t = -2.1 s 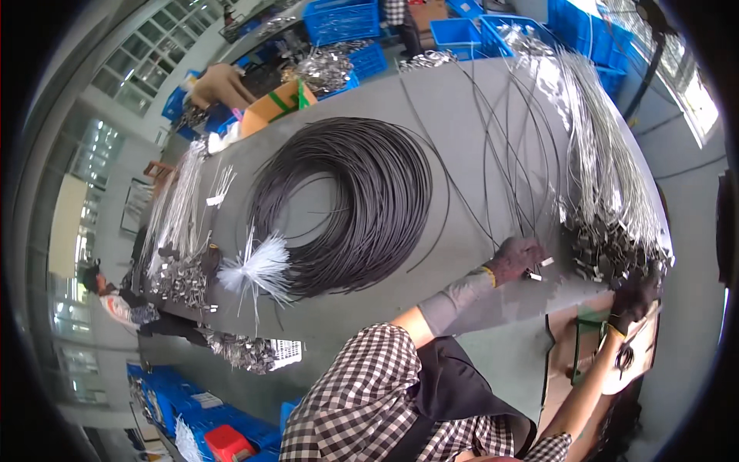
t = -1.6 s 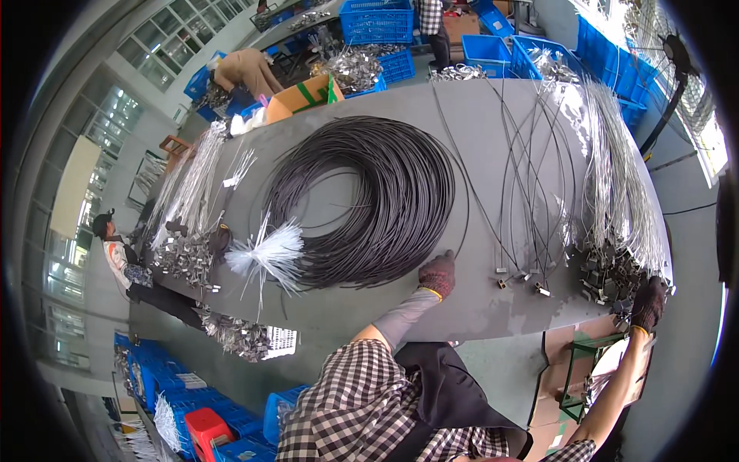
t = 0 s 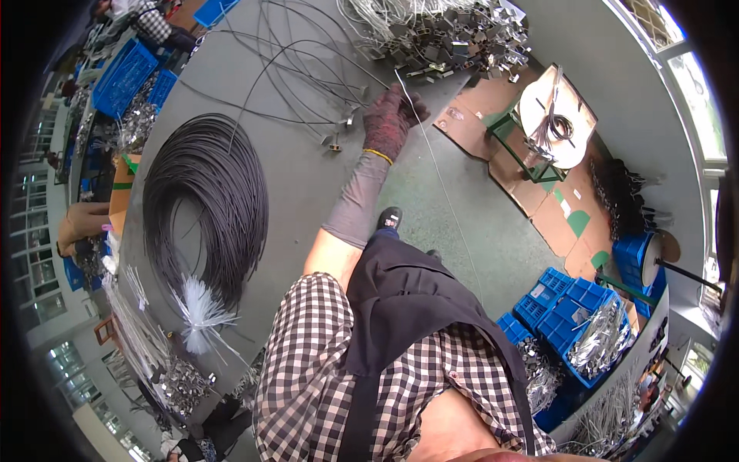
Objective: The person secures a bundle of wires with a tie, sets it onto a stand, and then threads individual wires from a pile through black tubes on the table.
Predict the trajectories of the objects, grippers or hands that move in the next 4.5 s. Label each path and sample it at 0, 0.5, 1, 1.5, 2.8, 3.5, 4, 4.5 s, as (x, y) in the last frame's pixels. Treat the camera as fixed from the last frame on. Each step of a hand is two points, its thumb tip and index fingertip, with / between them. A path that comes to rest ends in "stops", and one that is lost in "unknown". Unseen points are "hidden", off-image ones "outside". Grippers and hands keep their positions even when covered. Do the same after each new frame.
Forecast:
silver wire with metal clip: (446, 194) (433, 198) (443, 191) (401, 157) hidden hidden hidden hidden
thin black tube: (289, 46) (266, 48) (364, 62) (295, 58) hidden hidden hidden hidden
silver wire with metal clip: hidden hidden hidden hidden (415, 13) (453, 40) (453, 56) (474, 102)
thin black tube: hidden hidden hidden hidden hidden (247, 124) (301, 112) (308, 94)
thin black tube: hidden hidden hidden hidden hidden (244, 130) (293, 130) (298, 102)
left hand: (396, 91)/(401, 87) (365, 92)/(369, 91) (417, 144)/(422, 145) (370, 104)/(375, 107) (322, 128)/(312, 121) (293, 152)/(299, 146) (375, 181)/(383, 172) (396, 201)/(404, 200)
right hand: (479, 328)/(479, 325) (490, 325)/(490, 323) (460, 230)/(454, 231) (427, 200)/(423, 199) (442, 39)/(447, 22) (449, 132)/(461, 125) (427, 158)/(435, 130) (460, 211)/(459, 213)

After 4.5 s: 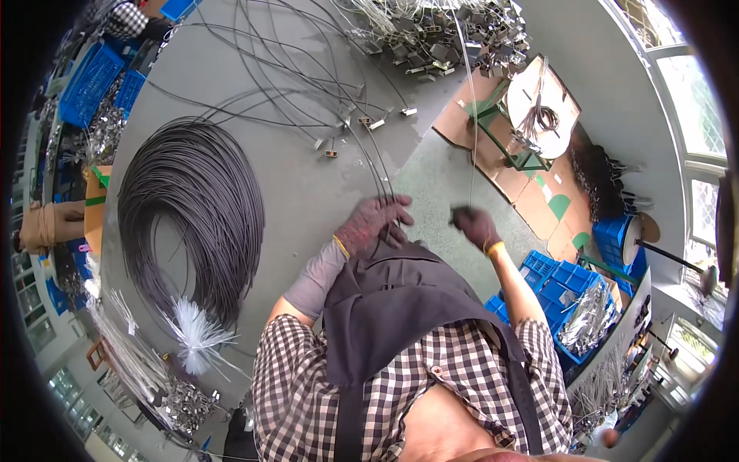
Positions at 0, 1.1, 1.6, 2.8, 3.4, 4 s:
silver wire with metal clip: (473, 98) (442, 178) (433, 198) (406, 160) hidden hidden
thin black tube: (300, 92) (324, 46) (261, 25) (262, 38) hidden hidden
thin black tube: (289, 102) (329, 57) (275, 37) (212, 45) (235, 36) (314, 126)
left hand: (402, 207)/(407, 204) (427, 107)/(435, 108) (371, 70)/(379, 64) (345, 86)/(350, 91) (384, 112)/(382, 117) (408, 220)/(421, 223)
right hand: (460, 210)/(458, 211) (469, 318)/(465, 310) (473, 305)/(470, 297) (447, 219)/(441, 218) (409, 81)/(428, 66) (421, 86)/(425, 63)

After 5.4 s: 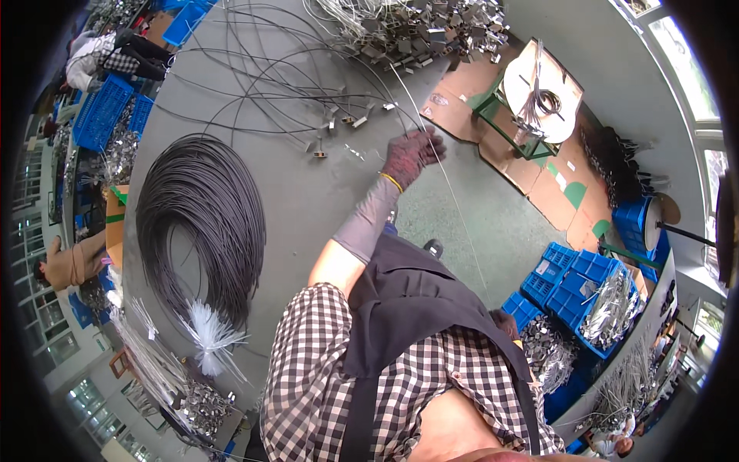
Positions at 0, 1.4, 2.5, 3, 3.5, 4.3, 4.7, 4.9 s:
thin black tube: (303, 51) (360, 66) (263, 69) (257, 72) (285, 81) hidden hidden hidden
silver wire with metal clip: (450, 191) (445, 181) (379, 137) (386, 164) (389, 127) hidden hidden hidden
left hand: (425, 133)/(430, 131) (445, 171)/(448, 171) (332, 90)/(336, 91) (345, 105)/(352, 108) (377, 126)/(379, 113) (269, 122)/(281, 121) (77, 130)/(77, 112) (210, 117)/(220, 103)
right hand: (491, 314)/(489, 313) (474, 218)/(468, 216) (405, 178)/(396, 171) (413, 198)/(409, 200) (407, 111)/(400, 115) (401, 39)/(412, 19) (405, 27)/(410, 6) (408, 29)/(412, 14)

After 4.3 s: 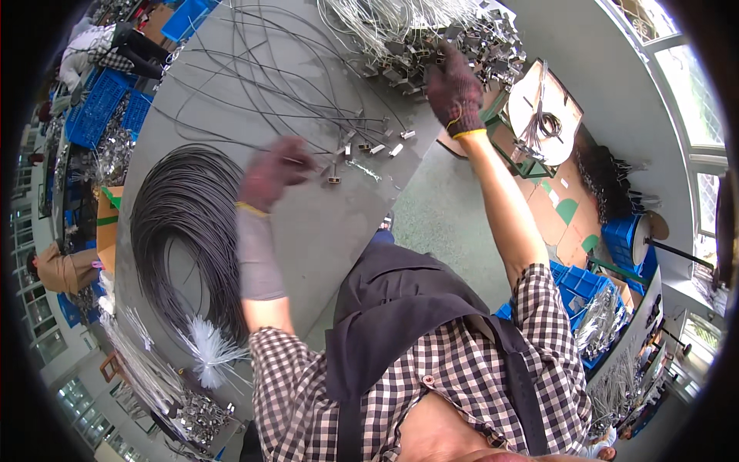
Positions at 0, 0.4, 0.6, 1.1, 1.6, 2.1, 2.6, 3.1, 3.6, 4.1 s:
silver wire with metal clip: hidden (405, 12) (408, 11) (446, 91) (447, 117) (462, 229) (455, 238) (444, 213) (426, 170) (389, 138)
thin black tube: hidden hidden hidden (264, 156) (313, 127) (288, 126) (267, 139) (354, 91) (311, 78) (272, 69)
left hand: (283, 146)/(294, 144) (68, 151)/(68, 130) (219, 137)/(229, 122) (366, 188)/(373, 184) (447, 154)/(448, 154) (421, 137)/(423, 132) (399, 164)/(401, 158) (429, 195)/(432, 191) (387, 122)/(391, 120) (338, 101)/(344, 100)
right hand: (426, 66)/(438, 46) (428, 51)/(434, 29) (430, 54)/(435, 37) (457, 222)/(458, 215) (482, 217)/(474, 210) (490, 320)/(487, 314) (496, 316)/(493, 311) (462, 246)/(454, 242) (461, 211)/(450, 201) (428, 184)/(425, 180)

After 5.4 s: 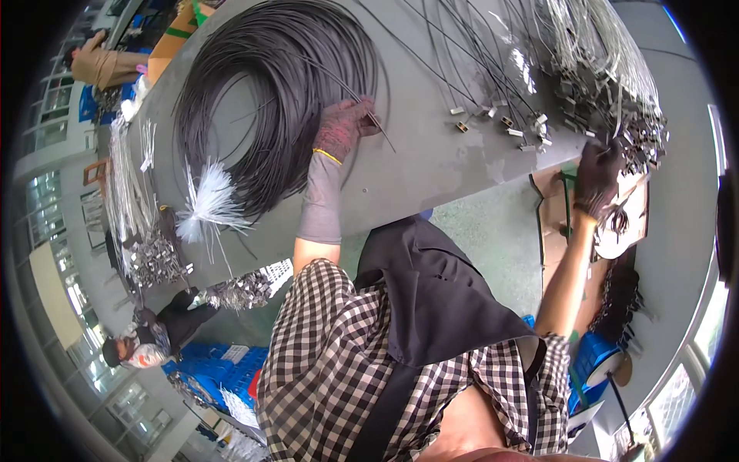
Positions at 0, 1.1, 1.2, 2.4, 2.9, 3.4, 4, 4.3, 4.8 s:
silver wire with metal clip: (615, 92) (558, 169) (550, 186) (512, 229) (534, 175) (513, 176) (517, 164) (540, 125) hidden
thin black tube: (341, 83) (467, 49) (470, 50) (473, 6) (508, 6) outside (479, 18) (482, 28) hidden
thin black tube: (346, 92) (462, 79) (464, 80) (453, 22) (467, 21) outside outside outside outside
left hand: (366, 106)/(368, 102) (549, 195)/(550, 195) (550, 194)/(552, 195) (536, 126)/(537, 123) (538, 151)/(541, 153) (514, 77)/(517, 86) (501, 93)/(507, 99) (533, 139)/(535, 141) (494, 108)/(501, 112)
right hand: (591, 143)/(603, 144) (502, 305)/(500, 297) (495, 312)/(493, 305) (471, 333)/(471, 327) (527, 230)/(522, 221) (512, 232)/(507, 222) (513, 219)/(509, 218) (552, 129)/(553, 128) (570, 94)/(576, 101)

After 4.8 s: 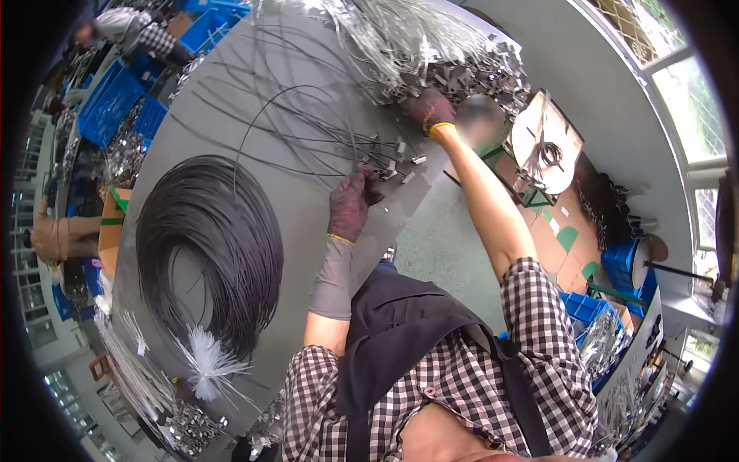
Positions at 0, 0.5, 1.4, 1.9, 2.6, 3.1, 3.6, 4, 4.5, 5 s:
thin black tube: (289, 88) (314, 107) hidden hidden (317, 82) (198, 134) (225, 130) (243, 122) (268, 112) (242, 111)
silver wire with metal clip: (393, 64) (414, 116) (443, 193) (458, 272) (435, 225) (410, 235) (399, 233) (406, 238) (411, 248) (415, 249)
left hand: (360, 173)/(369, 170) (400, 198)/(407, 200) (427, 165)/(434, 162) (490, 185)/(494, 174) (420, 152)/(424, 145) (332, 168)/(333, 160) (351, 193)/(352, 189) (329, 192)/(335, 186) (354, 202)/(357, 199) (341, 191)/(348, 184)
right hand: (414, 106)/(425, 106) (422, 199)/(427, 197) (470, 295)/(467, 283) (472, 335)/(471, 332) (471, 360)/(469, 355) (503, 341)/(501, 338) (500, 303)/(496, 301) (485, 287)/(480, 284) (504, 333)/(503, 329) (500, 347)/(498, 343)

